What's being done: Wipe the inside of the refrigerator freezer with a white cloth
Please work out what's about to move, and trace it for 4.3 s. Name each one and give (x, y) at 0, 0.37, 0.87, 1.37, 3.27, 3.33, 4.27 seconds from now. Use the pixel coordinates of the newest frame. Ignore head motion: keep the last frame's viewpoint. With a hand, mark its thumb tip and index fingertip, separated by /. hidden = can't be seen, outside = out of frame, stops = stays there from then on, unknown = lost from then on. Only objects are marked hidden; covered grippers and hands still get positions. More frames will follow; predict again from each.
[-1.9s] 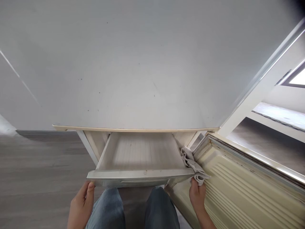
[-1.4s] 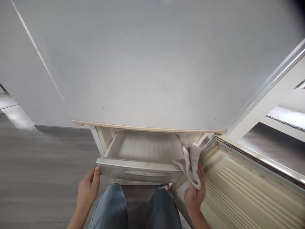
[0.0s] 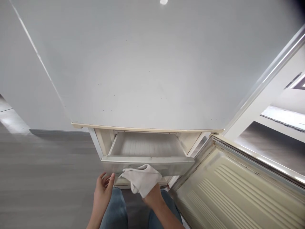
white cloth: (142, 178) (141, 160) (145, 149) (190, 155) (146, 155) (139, 155) (170, 151)
translucent plastic freezer drawer: (148, 157) (147, 150) (148, 144) stops
left hand: (113, 174)/(107, 172) (119, 187)/(116, 181) (118, 224)/(122, 211) (117, 223)/(122, 212) (122, 222)/(127, 212) (122, 222)/(127, 212) (119, 221)/(124, 211)
right hand: (139, 186)/(132, 177) (142, 169)/(136, 159) (148, 156)/(144, 149) (182, 158)/(187, 153) (141, 162)/(139, 154) (135, 163)/(132, 155) (164, 157)/(164, 148)

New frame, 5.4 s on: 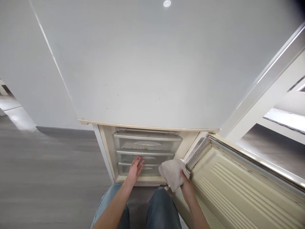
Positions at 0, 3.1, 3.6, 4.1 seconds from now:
white cloth: (173, 172) hidden hidden (123, 158)
translucent plastic freezer drawer: (145, 158) (145, 175) (147, 175) (148, 176)
left hand: (139, 158)/(140, 157) (115, 204)/(110, 196) (117, 210)/(110, 196) (113, 213)/(108, 196)

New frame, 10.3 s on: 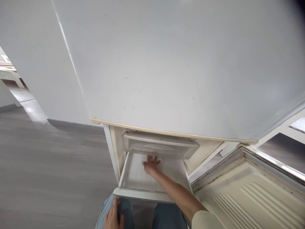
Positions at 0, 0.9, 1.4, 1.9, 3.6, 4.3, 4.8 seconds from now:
white cloth: (153, 163) (168, 166) (146, 167) hidden (148, 179) (134, 186) hidden
left hand: (118, 212)/(114, 197) (117, 213)/(114, 197) (118, 213)/(114, 197) (117, 214)/(114, 197) (121, 214)/(115, 198) (128, 201)/(122, 197) (128, 201)/(122, 198)
right hand: (145, 162)/(148, 157) (165, 175)/(164, 165) (142, 178)/(138, 176) unknown

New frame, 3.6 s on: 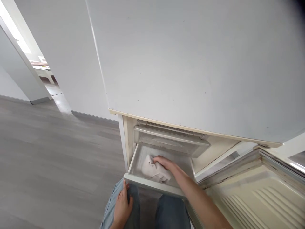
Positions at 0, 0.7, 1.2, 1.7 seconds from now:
white cloth: (154, 170) (141, 173) hidden hidden
left hand: (128, 195)/(124, 181) (136, 186)/(130, 182) stops
right hand: (153, 162)/(153, 165) (144, 177)/(146, 184) unknown

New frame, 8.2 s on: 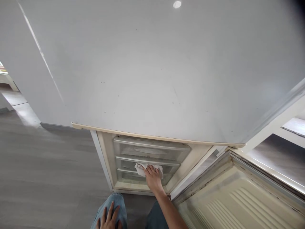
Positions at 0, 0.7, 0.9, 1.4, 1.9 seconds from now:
white cloth: (148, 170) (124, 170) (124, 171) (162, 172) (171, 173)
right hand: (147, 174)/(142, 167) (122, 178)/(117, 171) (123, 179)/(118, 173) (162, 179)/(156, 172) (168, 176)/(174, 171)

